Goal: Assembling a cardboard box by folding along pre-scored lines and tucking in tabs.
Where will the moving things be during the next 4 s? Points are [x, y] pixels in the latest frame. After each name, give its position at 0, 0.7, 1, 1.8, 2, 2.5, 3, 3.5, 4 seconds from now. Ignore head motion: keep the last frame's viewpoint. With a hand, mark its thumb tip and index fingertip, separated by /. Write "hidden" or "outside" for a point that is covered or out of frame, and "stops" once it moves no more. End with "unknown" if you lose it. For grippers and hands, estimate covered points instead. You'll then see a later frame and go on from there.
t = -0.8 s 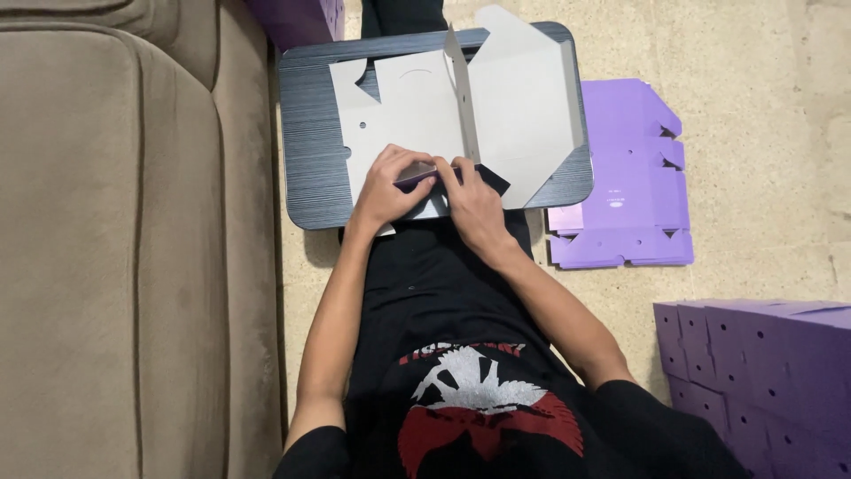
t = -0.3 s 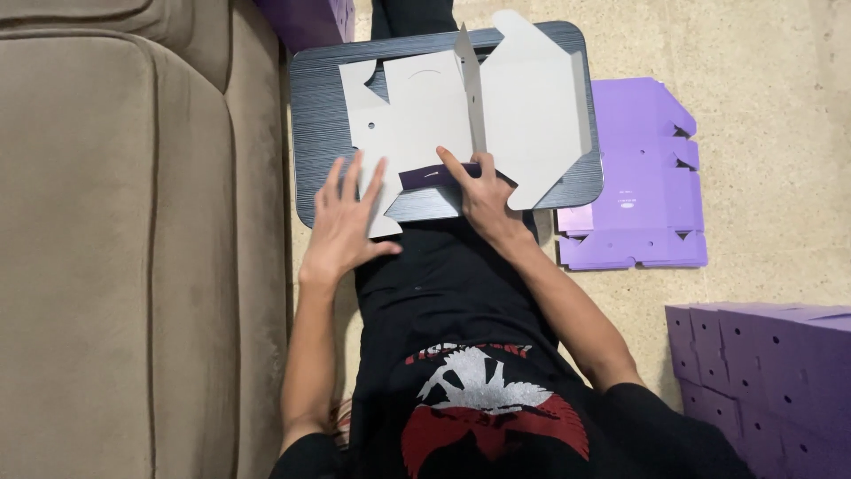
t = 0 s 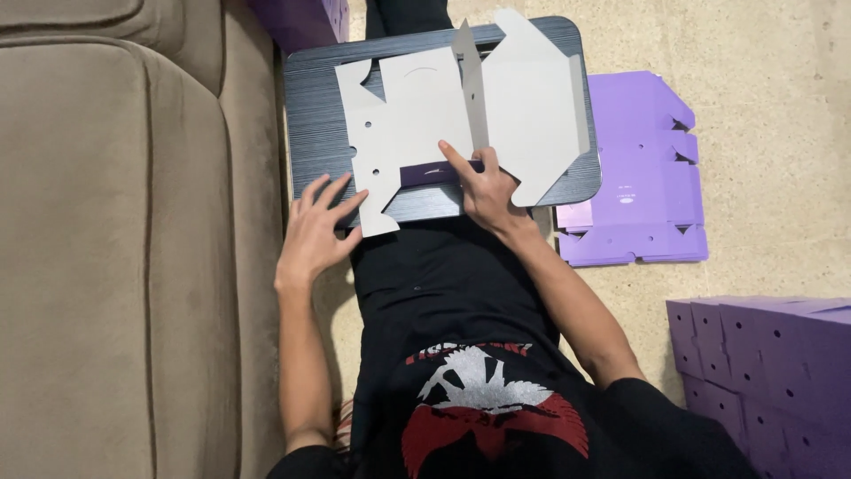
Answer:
white and purple cardboard box: [448, 114] [442, 107] [444, 105] [446, 102] [445, 103] [425, 116] [428, 133] [427, 140] [422, 128]
left hand: [358, 233]/[368, 196] [409, 167]/[409, 150] [433, 171]/[422, 147] [428, 156]/[429, 154] [436, 161]/[431, 162] [450, 187]/[451, 170] [425, 156]/[429, 145] [397, 173]/[420, 163] [407, 216]/[420, 184]
right hand: [464, 168]/[442, 147] [452, 161]/[439, 153] [454, 161]/[442, 153] [455, 163]/[443, 157] [458, 168]/[450, 164] [463, 178]/[472, 165] [501, 107]/[478, 106] [425, 240]/[459, 229] [467, 193]/[470, 180]

